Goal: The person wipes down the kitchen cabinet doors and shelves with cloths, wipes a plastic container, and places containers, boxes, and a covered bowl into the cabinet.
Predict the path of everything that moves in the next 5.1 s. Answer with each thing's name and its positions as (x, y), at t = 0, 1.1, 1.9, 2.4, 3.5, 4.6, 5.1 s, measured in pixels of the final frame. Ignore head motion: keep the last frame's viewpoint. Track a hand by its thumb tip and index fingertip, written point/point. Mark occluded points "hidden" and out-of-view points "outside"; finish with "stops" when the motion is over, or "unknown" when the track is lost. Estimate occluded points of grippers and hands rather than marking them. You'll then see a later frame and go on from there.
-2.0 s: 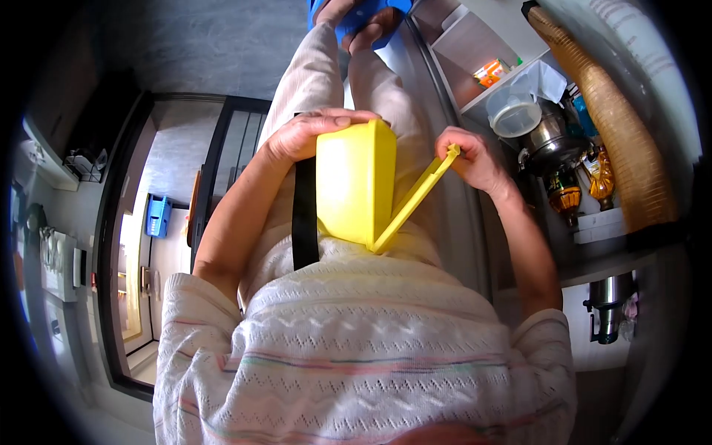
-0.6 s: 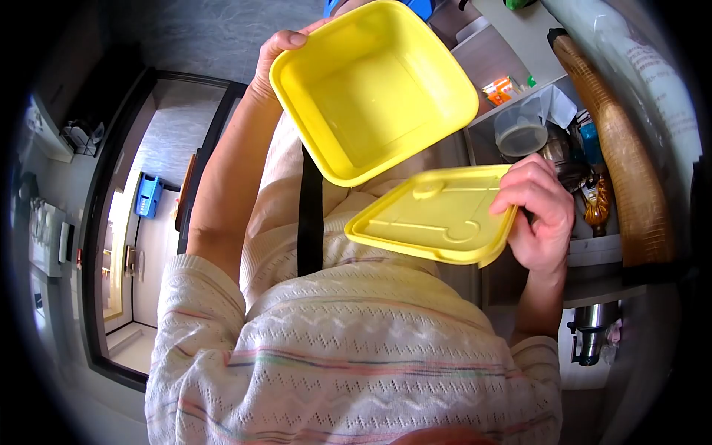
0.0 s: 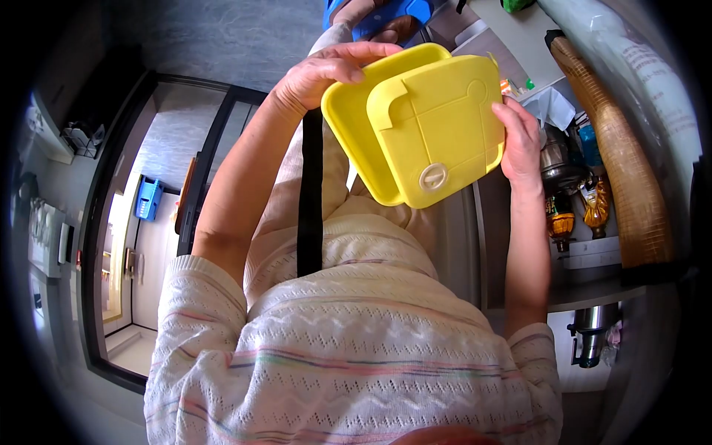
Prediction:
yellow plastic container: (373, 125) (386, 178) (392, 184) (402, 177) (384, 74) outside outside
yellow container lid: (439, 128) (405, 173) (409, 179) (408, 174) (388, 70) outside outside
left hand: (357, 75)/(400, 54) (391, 128)/(405, 114) (408, 125)/(412, 126) (396, 133)/(420, 112) (342, 57)/(365, 43) outside outside
right hand: (498, 106)/(484, 93) (450, 143)/(437, 138) (446, 161)/(451, 141) (461, 159)/(437, 151) (449, 20)/(446, 3) outside outside

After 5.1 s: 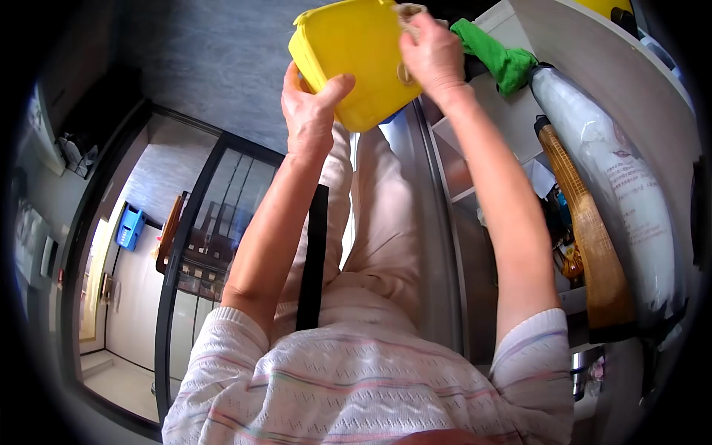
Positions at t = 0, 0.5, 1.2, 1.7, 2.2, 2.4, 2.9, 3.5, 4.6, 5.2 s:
yellow plastic container: (349, 65) (355, 75) (351, 83) (351, 84) (351, 78) (348, 78) (360, 85) (359, 85) (430, 154) (468, 181)
yellow container lid: (358, 60) (358, 70) (353, 79) (354, 81) (356, 75) (354, 75) (362, 82) (361, 82) (435, 154) (471, 181)
beige knitted cloth: (413, 19) (405, 63) (425, 78) (418, 79) (416, 77) (413, 81) (458, 64) hidden outside outside
left hand: (346, 75)/(322, 55) (334, 80)/(325, 65) (324, 90)/(326, 77) (331, 87)/(323, 72) (336, 78)/(324, 63) (330, 79)/(323, 65) (314, 88)/(327, 73) (314, 88)/(330, 73) (418, 154)/(411, 111) (464, 187)/(462, 145)
right hand: (400, 34)/(407, 26) (408, 84)/(411, 80) (418, 96)/(418, 83) (411, 104)/(410, 89) (403, 112)/(410, 80) (400, 116)/(408, 90) (456, 65)/(459, 49) (481, 34)/(484, 23) (476, 247)/(470, 241) (476, 215)/(461, 205)

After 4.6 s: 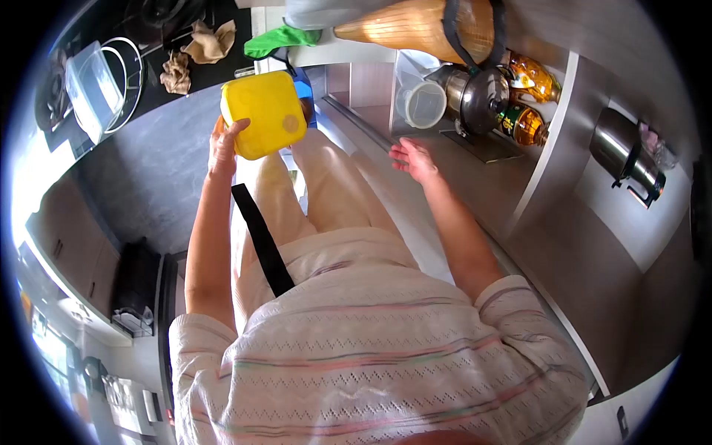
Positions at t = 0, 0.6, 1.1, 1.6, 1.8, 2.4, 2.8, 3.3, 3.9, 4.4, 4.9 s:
yellow plastic container: (263, 115) (316, 104) (318, 103) (313, 105) (314, 108) (326, 122) (363, 150) (350, 133) (360, 131) (369, 137) (461, 171)
yellow container lid: (265, 112) (321, 102) (322, 101) (317, 103) (319, 106) (333, 121) (372, 152) (358, 136) (368, 133) (377, 139) (474, 175)
round clear lidded tub: (422, 102) (422, 102) (422, 102) (424, 98) (427, 103) (438, 107) (577, 167) (590, 184) (587, 189) (587, 185) (595, 193)
left hand: (244, 120)/(241, 109) (296, 109)/(291, 94) (298, 104)/(292, 94) (294, 106)/(287, 95) (295, 108)/(289, 97) (303, 118)/(298, 101) (339, 138)/(336, 113) (320, 124)/(319, 99) (335, 126)/(330, 101) (349, 133)/(342, 109) (433, 157)/(426, 124)
right hand: (400, 138)/(398, 140) (417, 127)/(402, 132) (424, 118)/(413, 121) (431, 116)/(420, 121) (435, 121)/(422, 126) (465, 146)/(447, 127) (566, 219)/(561, 192) (593, 203)/(584, 194) (583, 193)/(577, 192) (578, 178)/(581, 182) (588, 172)/(585, 171)

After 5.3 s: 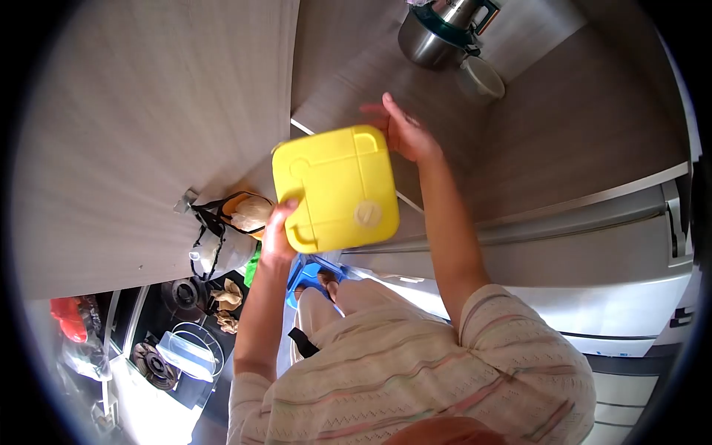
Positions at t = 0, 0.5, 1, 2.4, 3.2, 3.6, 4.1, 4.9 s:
yellow plastic container: (335, 190) (386, 109) (484, 84) (495, 71) stops
yellow container lid: (336, 188) (388, 106) (490, 78) (502, 66) stops
small metal knife: hidden hidden hidden hidden (465, 53) (397, 76) (354, 98) (281, 295)
left hand: (292, 204)/(308, 187) (319, 90)/(341, 96) (349, 137)/(349, 122) (349, 140)/(351, 120) (348, 143)/(349, 122) (348, 142)/(349, 124) (347, 152)/(342, 140) (291, 301)/(300, 303)
right hand: (386, 97)/(367, 109) (432, 120)/(414, 116) (489, 85)/(481, 95) (486, 66)/(480, 74) (467, 49)/(463, 55) (397, 79)/(396, 87) (357, 99)/(360, 108) (296, 308)/(301, 307)

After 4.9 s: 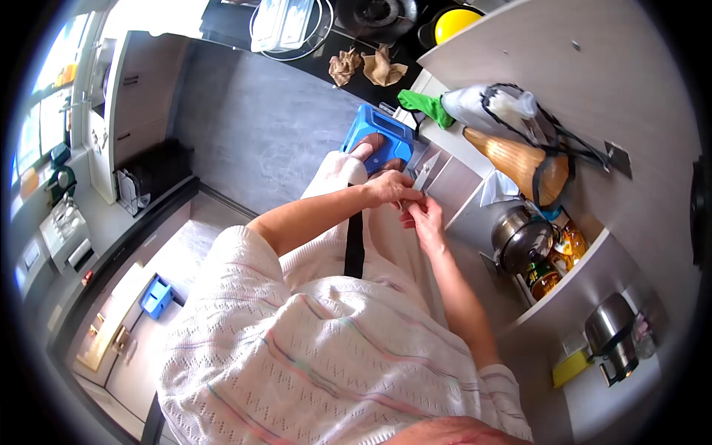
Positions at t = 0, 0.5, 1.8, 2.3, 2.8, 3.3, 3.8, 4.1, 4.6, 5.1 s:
small metal knife: (424, 176) (376, 89) (377, 72) (377, 72) (377, 72) (377, 72) hidden hidden hidden hidden
clear rectangular plastic box: (281, 22) (281, 22) (277, 22) (314, 100) (408, 202) (524, 307) (591, 382) (582, 387) stops
left hand: (422, 195)/(414, 200) (371, 102)/(371, 98) (270, 40)/(274, 51) (265, 134)/(271, 113) (314, 182)/(335, 161) (464, 279)/(480, 246) (576, 359)/(594, 326) (585, 302)/(602, 288) (584, 291)/(593, 282) (583, 291)/(593, 283)
right hand: (411, 199)/(409, 200) (398, 208)/(399, 205) (408, 201)/(407, 201) (410, 147)/(415, 134) (427, 243)/(435, 207) (477, 328)/(481, 306) (558, 388)/(569, 367) (568, 398)/(568, 378) (568, 407)/(565, 392) (569, 400)/(567, 384)

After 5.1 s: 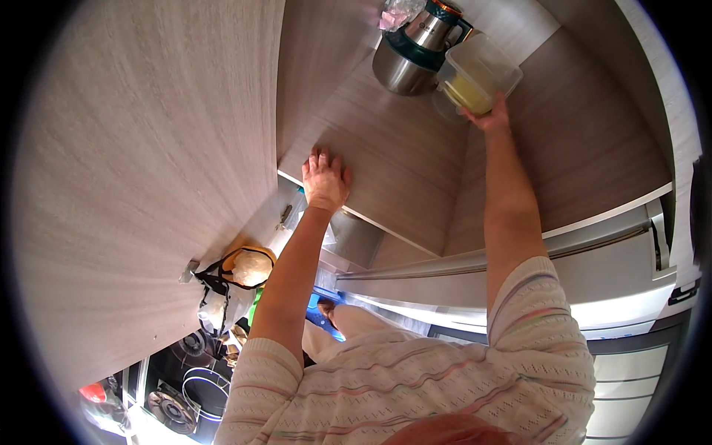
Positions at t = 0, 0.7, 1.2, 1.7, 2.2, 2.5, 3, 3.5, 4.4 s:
clear rectangular plastic box: (481, 75) (507, 42) (499, 40) (498, 48) (499, 46) (497, 49) (496, 48) (506, 51) (391, 86)
left hand: (347, 169)/(338, 155) (345, 171)/(336, 156) (344, 170)/(337, 155) (345, 172)/(339, 157) (345, 172)/(340, 156) (343, 171)/(338, 156) (345, 171)/(338, 156) (342, 173)/(338, 159) (361, 129)/(336, 100)
right hand: (498, 89)/(484, 96) (518, 67)/(523, 84) (513, 71)/(506, 82) (492, 85)/(499, 85) (497, 65)/(508, 64) (485, 15)/outside (512, 31)/(525, 22) (526, 21)/(532, 24) (428, 31)/(408, 3)

